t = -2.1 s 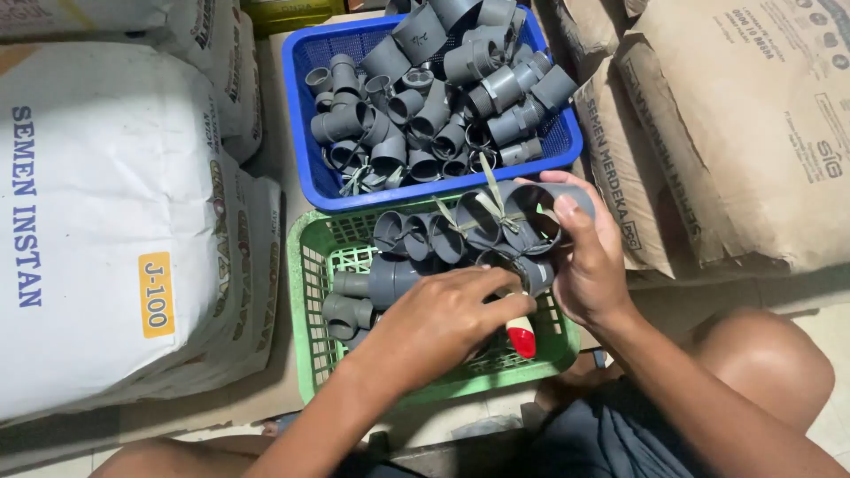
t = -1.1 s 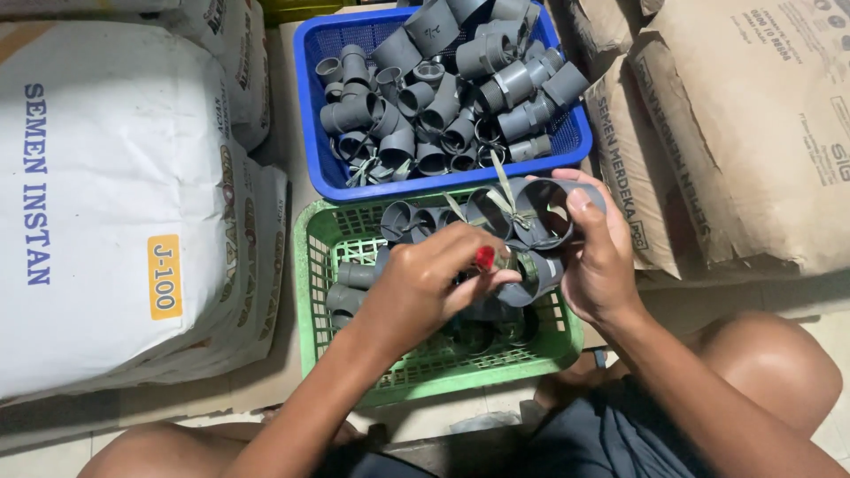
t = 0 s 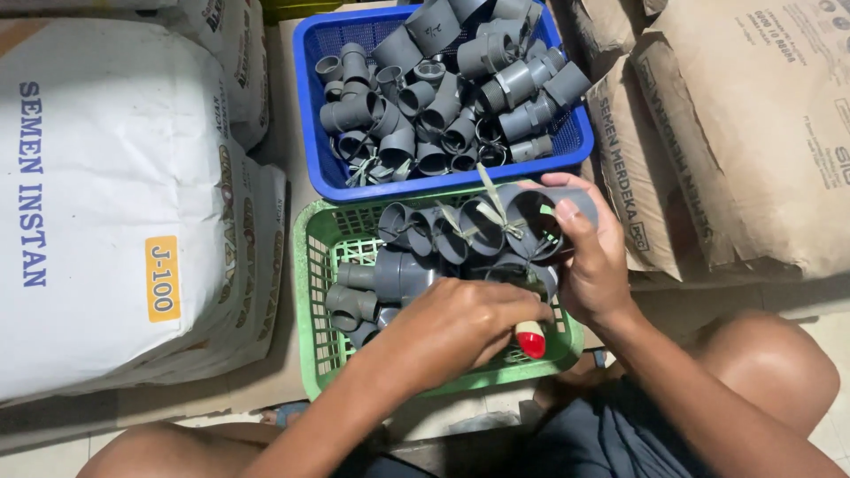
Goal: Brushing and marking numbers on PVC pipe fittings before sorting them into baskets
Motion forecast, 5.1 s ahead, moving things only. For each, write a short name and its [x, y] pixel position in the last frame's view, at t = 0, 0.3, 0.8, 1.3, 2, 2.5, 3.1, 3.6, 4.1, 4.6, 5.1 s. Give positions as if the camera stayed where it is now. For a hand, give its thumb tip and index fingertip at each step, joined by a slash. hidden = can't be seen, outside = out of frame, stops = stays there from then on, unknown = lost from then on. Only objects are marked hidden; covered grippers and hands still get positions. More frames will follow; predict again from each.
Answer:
paintbrush with red-tipped cream handle: [526, 323] [504, 271] [480, 240] [499, 265] [530, 307] [533, 312] [551, 283] [603, 213] [604, 224] [594, 231] [559, 232]
string-tied bundle of grey PVC couplings: [491, 236] [499, 236] [510, 242] [491, 244] [488, 258] [484, 271] [479, 269] [424, 247] [417, 237] [421, 230] [449, 243]
left hand: [509, 325]/[539, 325] [521, 284]/[541, 271] [495, 251]/[504, 236] [503, 266]/[501, 280] [503, 266]/[500, 271] [479, 260]/[493, 214] [447, 221]/[476, 209] [419, 191]/[446, 173] [433, 213]/[455, 182] [433, 199]/[459, 188] [418, 194]/[447, 213]
right hand: [563, 200]/[547, 174] [573, 194]/[554, 171] [565, 197]/[549, 170] [537, 228]/[522, 198] [537, 235]/[505, 224] [547, 241]/[499, 238] [578, 220]/[525, 195] [682, 172]/[633, 178] [655, 235]/[633, 217] [637, 245]/[616, 225] [601, 235]/[575, 219]

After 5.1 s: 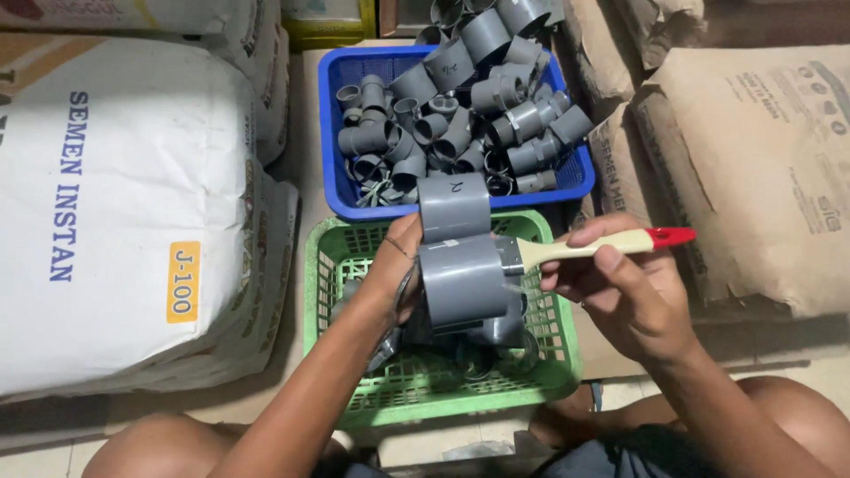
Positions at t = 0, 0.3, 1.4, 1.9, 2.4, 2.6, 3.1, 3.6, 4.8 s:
paintbrush with red-tipped cream handle: [564, 251] [564, 294] [598, 230] [570, 264] [623, 255] [610, 274] [551, 302] [550, 293] [584, 281]
string-tied bundle of grey PVC couplings: [458, 259] [465, 261] [435, 283] [434, 298] [429, 282] [422, 268] [424, 260] [432, 261] [443, 262]
left hand: [431, 211]/[456, 230] [438, 209]/[461, 231] [390, 188]/[465, 202] [404, 202]/[475, 206] [385, 185]/[460, 199] [365, 179]/[433, 195] [374, 176]/[435, 200] [377, 179]/[413, 196] [373, 180]/[424, 191]
right hand: [605, 255]/[580, 239] [601, 288]/[581, 278] [639, 238]/[614, 223] [584, 300]/[581, 280] [675, 240]/[647, 249] [665, 270]/[627, 270] [569, 327]/[551, 316] [591, 292]/[564, 296] [629, 260]/[588, 279]

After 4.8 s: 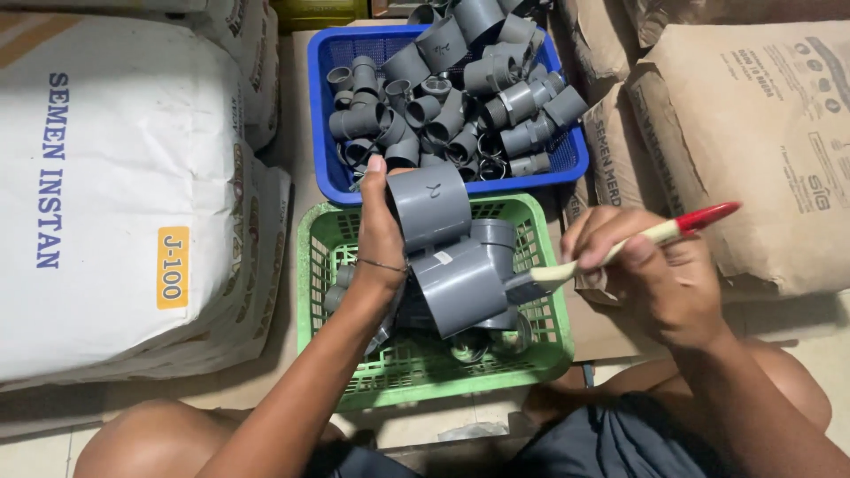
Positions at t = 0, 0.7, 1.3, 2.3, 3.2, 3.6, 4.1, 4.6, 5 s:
paintbrush with red-tipped cream handle: [584, 266] [611, 223] [600, 260] [583, 237] [569, 279] [571, 269] [567, 274] [589, 211] [578, 234]
string-tied bundle of grey PVC couplings: [441, 250] [487, 224] [518, 251] [429, 216] [422, 223] [426, 227] [428, 235] [460, 263] [459, 263]
left hand: [370, 166]/[421, 178] [411, 180]/[447, 175] [516, 269]/[503, 213] [362, 197]/[432, 166] [389, 196]/[404, 174] [372, 187]/[421, 166] [373, 191]/[430, 179] [411, 202]/[443, 205] [426, 217]/[447, 226]
right hand: [631, 244]/[589, 264] [551, 258]/[563, 181] [569, 289]/[562, 187] [648, 201]/[612, 221] [619, 265]/[591, 273] [618, 268]/[596, 268] [618, 271]/[592, 273] [642, 220]/[619, 210] [640, 239]/[612, 236]

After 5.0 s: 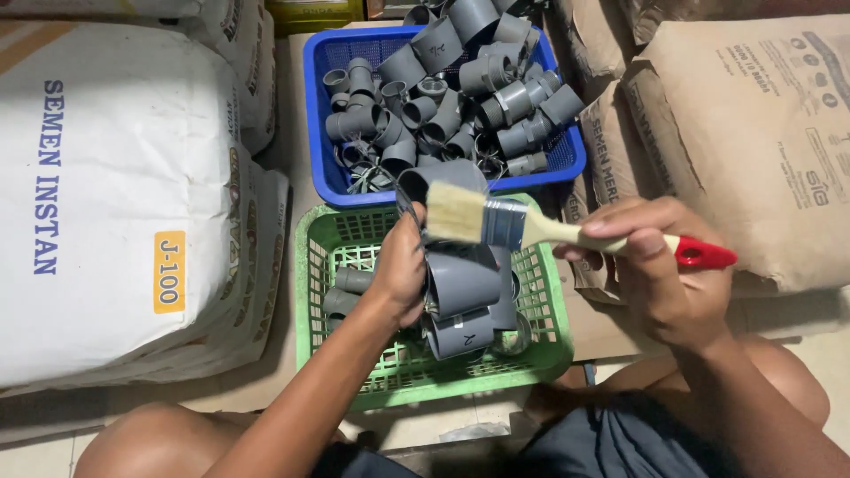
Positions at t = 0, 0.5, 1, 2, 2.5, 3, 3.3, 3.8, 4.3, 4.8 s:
paintbrush with red-tipped cream handle: [574, 235] [578, 245] [610, 203] [618, 203] [605, 248] [611, 276] [586, 292] [611, 242] [580, 272] [597, 263]
string-tied bundle of grey PVC couplings: [458, 266] [460, 271] [461, 264] [462, 264] [457, 267] [439, 236] [422, 229] [420, 223] [445, 222] [508, 255]
left hand: [425, 220]/[446, 229] [425, 215]/[449, 229] [421, 218]/[447, 227] [421, 215]/[449, 216] [408, 209]/[442, 215] [388, 185]/[435, 169] [377, 187]/[393, 161] [352, 182]/[397, 170] [362, 158]/[441, 175] [500, 263]/[505, 242]
right hand: [635, 239]/[608, 237] [653, 220]/[604, 237] [679, 205]/[645, 201] [689, 200]/[651, 204] [682, 233]/[629, 248] [678, 240]/[634, 272] [633, 268]/[607, 290] [578, 224]/[555, 241] [554, 227]/[538, 240] [596, 192]/[582, 202]

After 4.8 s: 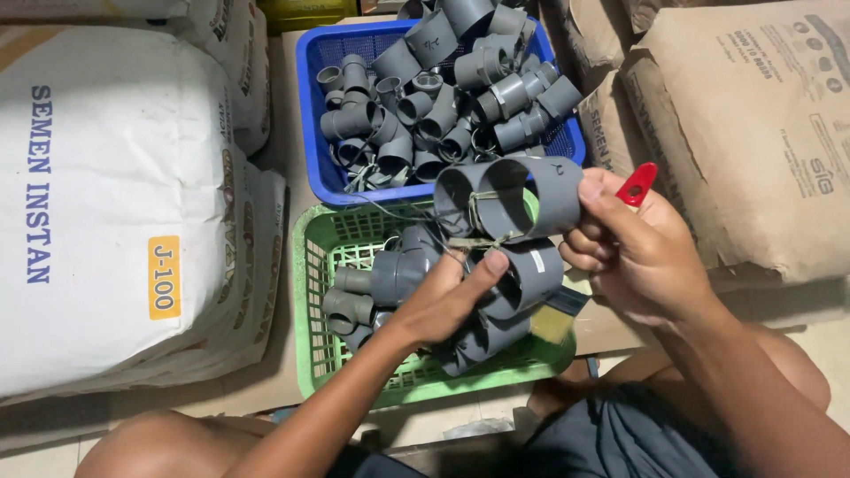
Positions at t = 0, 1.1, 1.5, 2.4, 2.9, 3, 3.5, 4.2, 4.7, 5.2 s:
paintbrush with red-tipped cream handle: [591, 259] [603, 232] [575, 278] [607, 276] [605, 278] [614, 240] [615, 264] [580, 314] [583, 320] [559, 262]
string-tied bundle of grey PVC couplings: [502, 252] [457, 226] [437, 225] [443, 249] [447, 249] [454, 252] [450, 252] [454, 254] [441, 242] [420, 234]
left hand: [494, 260]/[500, 239] [423, 190]/[453, 188] [384, 173]/[447, 179] [382, 179]/[446, 195] [387, 179]/[446, 192] [398, 179]/[454, 192] [397, 179]/[457, 192] [398, 182]/[457, 195] [380, 178]/[444, 189] [357, 183]/[416, 176]
right hand: [590, 187]/[576, 198] [690, 268]/[623, 239] [662, 297]/[600, 279] [709, 293]/[626, 277] [704, 264]/[631, 276] [699, 261]/[635, 245] [721, 257]/[643, 265] [669, 303]/[596, 310] [667, 303]/[598, 316] [522, 269]/[491, 251]

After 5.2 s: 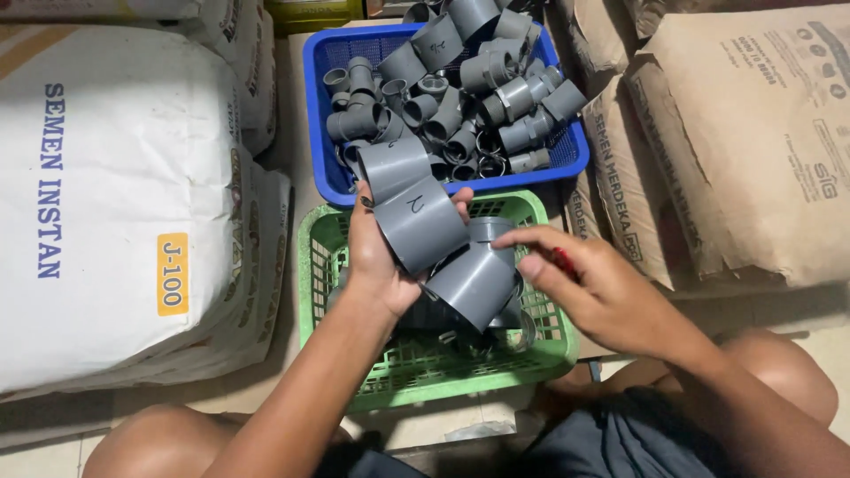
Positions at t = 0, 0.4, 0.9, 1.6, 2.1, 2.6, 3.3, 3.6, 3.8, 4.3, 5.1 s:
paintbrush with red-tipped cream handle: [564, 262] [644, 242] [640, 258] [700, 230] [590, 204] [596, 227] [578, 249] [574, 233] [613, 230] [562, 243] [619, 251]
string-tied bundle of grey PVC couplings: [425, 232] [495, 214] [537, 244] [444, 219] [465, 227] [465, 230] [468, 241] [471, 241] [470, 239] [464, 238] [475, 241]
left hand: [363, 180]/[422, 174] [414, 171]/[496, 193] [566, 327]/[537, 172] [419, 192]/[451, 172] [449, 217]/[467, 165] [445, 208]/[471, 169] [454, 214]/[480, 179] [457, 212]/[484, 182] [455, 208]/[480, 176] [454, 208]/[479, 176] [465, 219]/[487, 177]
right hand: [528, 268]/[496, 250] [626, 227]/[605, 228] [628, 236]/[616, 238] outside/[731, 209] [695, 198]/[631, 197] [632, 284]/[626, 251] [617, 289]/[597, 269] [619, 269]/[595, 251] [695, 252]/[664, 236] [597, 285]/[575, 260] [700, 274]/[654, 267]

